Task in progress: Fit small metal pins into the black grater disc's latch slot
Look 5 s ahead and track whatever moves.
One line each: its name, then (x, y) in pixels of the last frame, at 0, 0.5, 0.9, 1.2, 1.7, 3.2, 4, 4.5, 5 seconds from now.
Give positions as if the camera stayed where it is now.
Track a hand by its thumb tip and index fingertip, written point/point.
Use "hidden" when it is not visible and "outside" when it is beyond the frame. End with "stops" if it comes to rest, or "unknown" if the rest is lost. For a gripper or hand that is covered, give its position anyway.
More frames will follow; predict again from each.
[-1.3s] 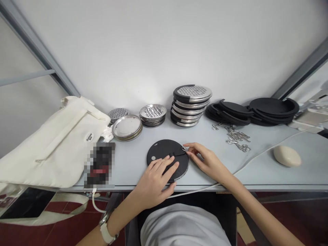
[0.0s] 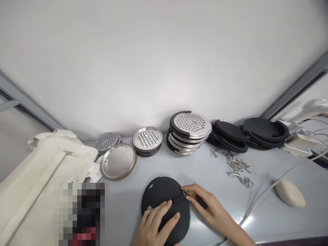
left hand: (178, 242)/(179, 214) (169, 236)/(181, 214) (170, 236)/(180, 214) (171, 236)/(180, 214) (172, 236)/(180, 214) stops
right hand: (189, 198)/(181, 189) (190, 199)/(181, 191) (192, 200)/(181, 190) (191, 200)/(181, 189) (192, 199)/(180, 188) (190, 196)/(186, 195) (190, 193)/(186, 193) (189, 195)/(182, 190) (189, 198)/(182, 192)

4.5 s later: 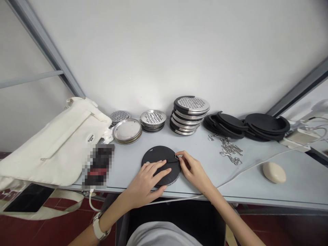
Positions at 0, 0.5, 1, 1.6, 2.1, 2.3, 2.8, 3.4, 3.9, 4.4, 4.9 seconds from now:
right hand: (180, 159)/(175, 156) (180, 161)/(175, 158) (180, 161)/(175, 157) (179, 160)/(176, 157) (180, 160)/(175, 156) (180, 160)/(174, 156) (180, 160)/(175, 157) (180, 159)/(181, 162) (183, 158)/(180, 159) (182, 158)/(178, 158) (182, 158)/(175, 156)

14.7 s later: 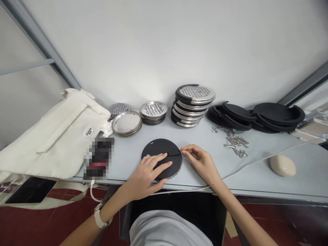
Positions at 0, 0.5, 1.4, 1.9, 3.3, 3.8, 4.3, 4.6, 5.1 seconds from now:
right hand: (184, 150)/(181, 150) (184, 151)/(179, 146) (182, 153)/(177, 149) (181, 153)/(177, 150) (181, 153)/(178, 149) (184, 151)/(183, 148) (183, 153)/(178, 151) (184, 151)/(177, 148) (183, 152)/(175, 148)

